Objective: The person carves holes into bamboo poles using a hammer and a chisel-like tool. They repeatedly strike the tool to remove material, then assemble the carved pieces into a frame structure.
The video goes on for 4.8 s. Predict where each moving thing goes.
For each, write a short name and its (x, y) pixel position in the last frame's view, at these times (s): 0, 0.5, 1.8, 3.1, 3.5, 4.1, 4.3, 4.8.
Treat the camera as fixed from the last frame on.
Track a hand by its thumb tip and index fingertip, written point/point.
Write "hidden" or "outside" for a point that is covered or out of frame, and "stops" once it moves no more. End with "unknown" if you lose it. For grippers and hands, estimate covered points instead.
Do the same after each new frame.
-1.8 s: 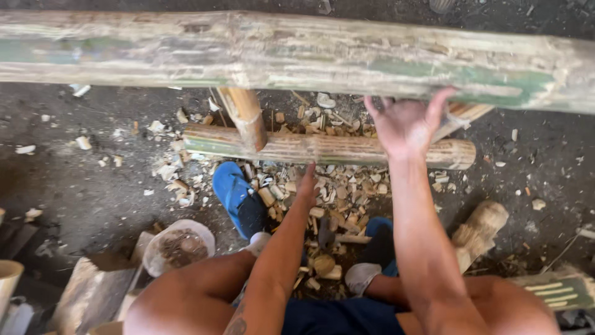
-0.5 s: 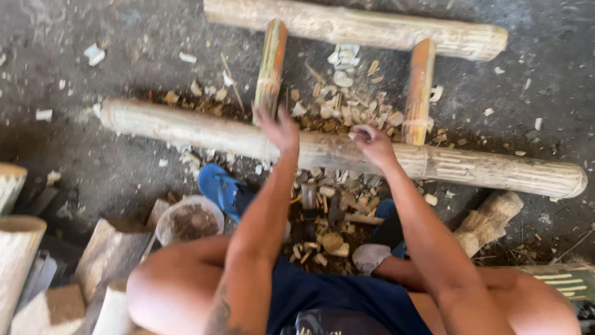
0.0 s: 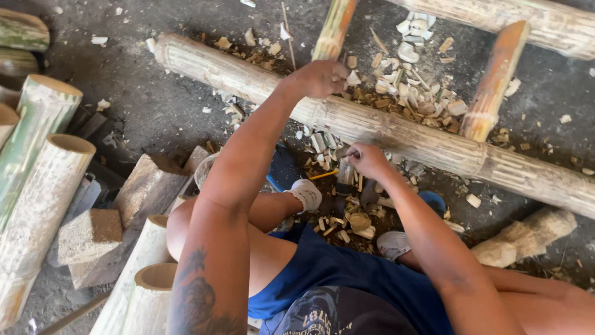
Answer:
yellow and black tape measure: hidden (214, 233) (238, 177) (267, 135) (274, 124) (463, 122) (511, 186) (478, 236)
left hand: (349, 81)/(351, 70) (236, 121)/(235, 116) (242, 165)/(256, 161) (269, 122)/(270, 126) (280, 104)/(281, 107) (453, 60)/(445, 67) (459, 46)/(455, 51) (439, 59)/(430, 62)
right hand: (347, 158)/(350, 155) (267, 149)/(263, 141) (248, 156)/(243, 146) unknown

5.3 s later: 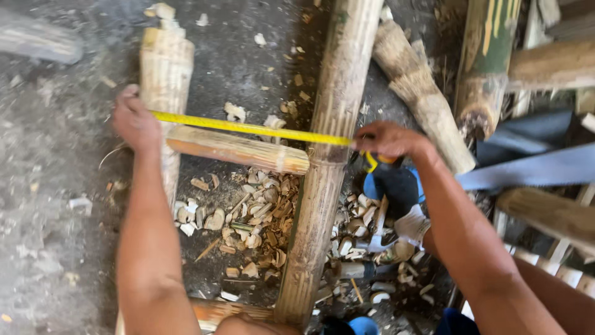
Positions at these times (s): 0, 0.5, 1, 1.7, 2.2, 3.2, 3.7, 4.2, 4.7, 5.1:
yellow and black tape measure: (381, 158) (299, 176) (252, 226) (258, 330) outside (297, 318) stops
claw hammer with wooden handle: (379, 223) (379, 223) (379, 223) (363, 230) outside outside outside (252, 298) (241, 333) (241, 334)
left hand: (128, 99)/(134, 87) (232, 193)/(228, 180) (264, 270)/(237, 250) outside outside (304, 331)/(296, 325) outside (232, 301)/(228, 299) (232, 294)/(227, 291) (251, 290)/(222, 286)
right hand: (350, 145)/(353, 142) (265, 182)/(271, 180) (265, 220)/(266, 219) (358, 240)/(334, 226) outside outside outside/(258, 329) (264, 282)/(265, 268) (263, 311)/(264, 299) (264, 311)/(264, 300)

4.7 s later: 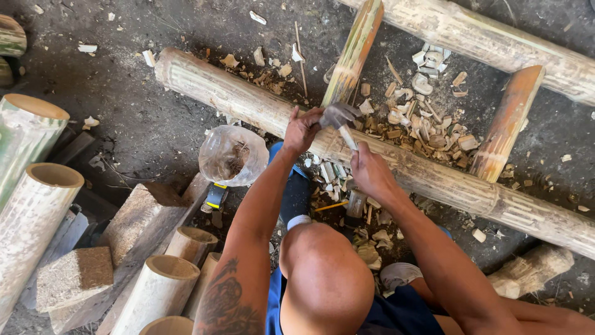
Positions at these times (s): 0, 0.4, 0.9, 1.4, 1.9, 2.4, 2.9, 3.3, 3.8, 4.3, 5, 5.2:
claw hammer with wooden handle: (349, 138) (352, 138) (363, 140) (352, 133) (358, 135) (351, 136) (323, 147) (299, 152) (312, 142) (375, 108) (290, 144) (296, 139)
left hand: (321, 126)/(327, 121) (325, 144)/(328, 116) (319, 152)/(322, 108) (319, 150)/(322, 106) (320, 153)/(323, 109) (319, 152)/(321, 106) (240, 134)/(238, 134) (239, 157)/(238, 156) (234, 161)/(238, 156) (311, 81)/(317, 67) (225, 157)/(225, 156) (226, 158)/(227, 159)
right hand: (354, 159)/(358, 159) (359, 159)/(362, 158) (362, 151)/(362, 143) (359, 160)/(367, 151) (359, 151)/(364, 147) (357, 152)/(363, 148) (328, 155)/(335, 153) (308, 161)/(314, 159) (318, 154)/(329, 160) (372, 128)/(374, 138) (295, 160)/(305, 164) (300, 154)/(310, 161)

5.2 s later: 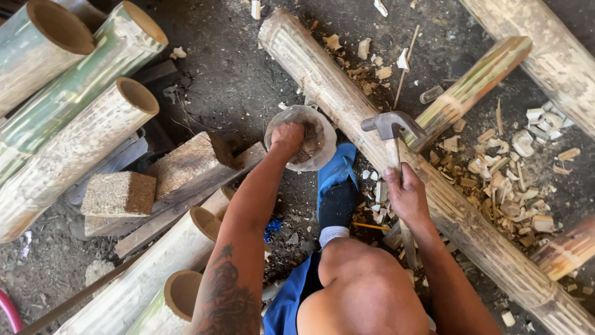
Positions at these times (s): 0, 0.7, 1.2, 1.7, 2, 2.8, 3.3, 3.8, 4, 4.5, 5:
claw hammer with wooden handle: (393, 153) (485, 115) outside outside outside (594, 58) (563, 68) (550, 78) (520, 119) (408, 148) (376, 148)
small metal nail: hidden (462, 78) (547, 15) hidden hidden hidden hidden hidden hidden hidden hidden
left hand: (297, 134)/(297, 135) (457, 82)/(461, 77) (555, 17)/(555, 13) (536, 37)/(534, 35) (535, 36)/(537, 32) (536, 37)/outside (529, 48)/outside (517, 63)/(515, 28) (488, 92)/(504, 60) (324, 114)/(332, 109) (308, 133)/(310, 134)
right hand: (386, 168)/(390, 178) (477, 134)/(473, 143) outside/(594, 124) outside (588, 81)/(584, 83) (569, 83)/(569, 81) (553, 88)/(551, 92) (539, 98)/(534, 106) (512, 132)/(510, 138) (402, 163)/(407, 165) (370, 167)/(377, 169)

